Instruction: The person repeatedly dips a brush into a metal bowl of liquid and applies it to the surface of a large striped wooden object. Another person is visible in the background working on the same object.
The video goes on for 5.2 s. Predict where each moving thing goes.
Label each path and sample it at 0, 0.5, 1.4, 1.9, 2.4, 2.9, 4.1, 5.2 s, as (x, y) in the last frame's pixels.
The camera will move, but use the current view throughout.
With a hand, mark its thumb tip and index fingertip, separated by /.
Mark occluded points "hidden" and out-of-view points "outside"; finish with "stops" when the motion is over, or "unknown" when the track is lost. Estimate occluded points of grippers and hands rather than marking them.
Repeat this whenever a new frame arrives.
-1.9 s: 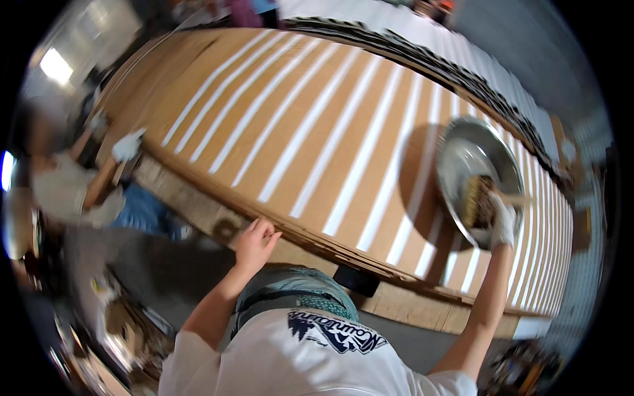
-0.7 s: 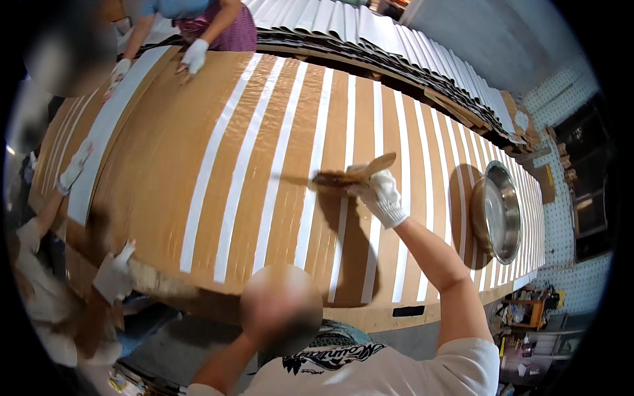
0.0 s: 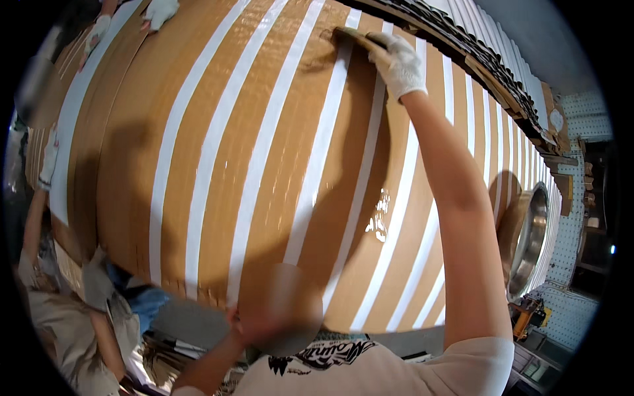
wide wooden-handled brush: (361, 41) (326, 295) (371, 241) (365, 302) (401, 194) (407, 38) (382, 309) (331, 322)
left hand: (269, 321)/(273, 317) (279, 322)/(290, 311) (245, 305)/(248, 291) (273, 320)/(283, 309) (286, 325)/(307, 314) (287, 335)/(292, 326) (282, 320)/(310, 311) (260, 316)/(268, 301)
right hand: (368, 51)/(374, 37) (349, 291)/(333, 280) (385, 251)/(379, 235) (376, 304)/(372, 291) (405, 207)/(423, 195) (413, 48)/(428, 41) (392, 307)/(393, 297) (332, 324)/(325, 310)

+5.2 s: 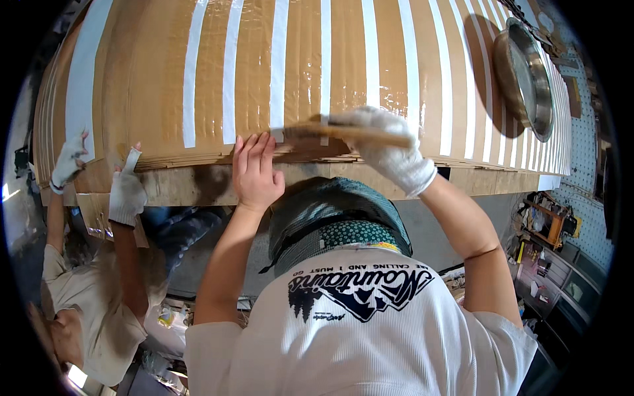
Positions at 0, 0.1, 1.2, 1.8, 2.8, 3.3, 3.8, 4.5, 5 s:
wide wooden-handled brush: (342, 132) (326, 111) outside outside outside outside outside outside (433, 5)
left hand: (270, 166)/(273, 137) (270, 167)/(273, 138) (272, 194)/(269, 181) (283, 192)/(279, 177) (282, 185)/(271, 167) (283, 188)/(278, 169) (284, 176)/(279, 160) (286, 162)/(281, 150) (282, 160)/(279, 142)
right hand: (345, 137)/(330, 114) (345, 131)/(330, 109) outside outside outside outside outside outside outside

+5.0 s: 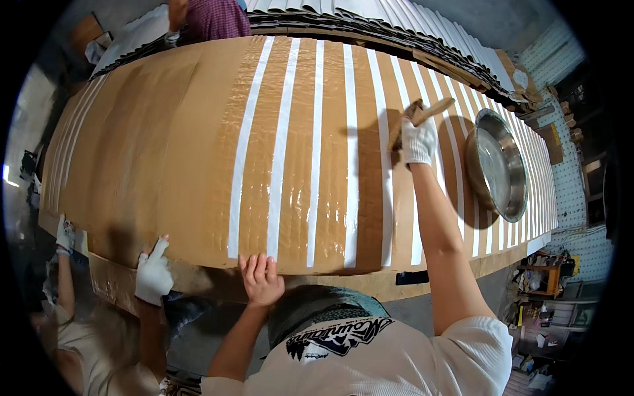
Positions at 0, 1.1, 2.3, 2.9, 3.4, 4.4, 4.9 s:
wide wooden-handled brush: (409, 123) (263, 153) (389, 222) (457, 320) (455, 360) (526, 260) (562, 226)
large metal bowl: (497, 165) (497, 165) (497, 165) (497, 165) (497, 165) (523, 189) (543, 189)
left hand: (274, 271)/(273, 257) (248, 275)/(238, 251) (257, 276)/(254, 255) (383, 296)/(387, 278) (486, 209)/(462, 197) (509, 210)/(504, 209) (534, 208)/(533, 208)
right hand: (406, 118)/(416, 116) (265, 160)/(288, 135) (382, 225)/(401, 205) (467, 321)/(464, 313) (462, 366)/(458, 357) (536, 258)/(526, 250) (570, 225)/(563, 218)

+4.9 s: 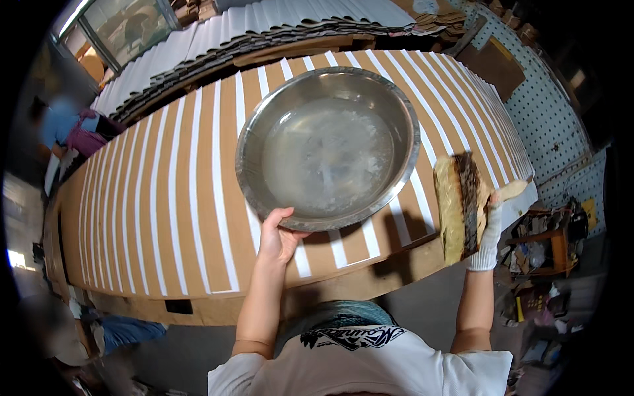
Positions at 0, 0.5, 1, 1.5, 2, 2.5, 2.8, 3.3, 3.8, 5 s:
wide wooden-handled brush: (466, 205) (327, 156) (374, 133) (214, 103) (105, 231) (101, 242) (108, 222) (110, 141) (102, 226) (127, 279)
large metal bowl: (328, 149) (343, 144) stops
left hand: (286, 208)/(298, 205) (275, 249)/(278, 237) (234, 387)/(250, 391) outside/(207, 394) (146, 365)/(147, 360) (119, 303)/(113, 290) (124, 300)/(121, 290) (133, 313)/(126, 302) (125, 300)/(121, 295) (119, 300)/(113, 289)
right hand: (493, 196)/(468, 180) (326, 153)/(329, 135) (375, 117)/(370, 125) (220, 87)/(218, 94) (98, 224)/(104, 216) (103, 246)/(101, 235) (109, 226)/(109, 217) (112, 147)/(111, 137) (104, 221)/(100, 217) (127, 275)/(123, 268)

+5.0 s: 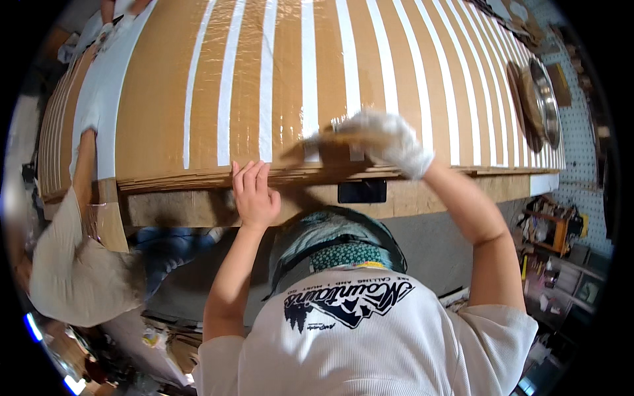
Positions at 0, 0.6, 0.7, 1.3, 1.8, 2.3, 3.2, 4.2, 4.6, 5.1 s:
wide wooden-handled brush: (347, 142) (343, 25) outside outside (356, 156) (389, 152) outside (404, 137) (410, 129) (417, 79)
left hand: (268, 190)/(271, 166) (296, 195)/(308, 178) (298, 198)/(307, 184) (295, 201)/(304, 189) (289, 191)/(309, 164) (291, 191)/(309, 161) (296, 209)/(313, 183) (292, 194)/(315, 163) (290, 192)/(318, 158) (299, 197)/(319, 162)
right hand: (353, 134)/(340, 123) (355, 37)/(360, 27) outside outside (372, 140)/(361, 131) (396, 149)/(392, 134) (371, 0)/outside (415, 127)/(410, 115) (418, 131)/(420, 117) (426, 90)/(430, 76)

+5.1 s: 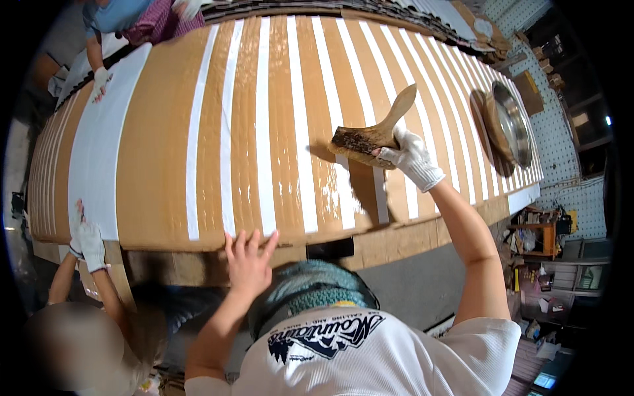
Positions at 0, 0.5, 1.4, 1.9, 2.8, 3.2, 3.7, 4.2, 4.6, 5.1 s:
wide wooden-handled brush: (367, 142) (321, 39) (273, 10) (252, 6) (225, 36) (352, 33) (207, 62) (396, 77) (197, 84) (376, 104)
left hand: (265, 265)/(278, 234) (268, 269)/(277, 253) (268, 268)/(281, 251) (279, 271)/(277, 260) (276, 258)/(272, 244) (285, 267)/(281, 254) (286, 259)/(282, 252) (273, 245)/(279, 239) (282, 247)/(283, 239) (267, 246)/(275, 239)
right hand: (376, 152)/(380, 136) (332, 43)/(335, 30) (282, 16)/(286, 5) (262, 7)/outside (224, 30)/(234, 29) (348, 24)/(364, 28) (205, 61)/(224, 52) (394, 67)/(404, 68) (194, 87)/(210, 76) (377, 98)/(385, 95)

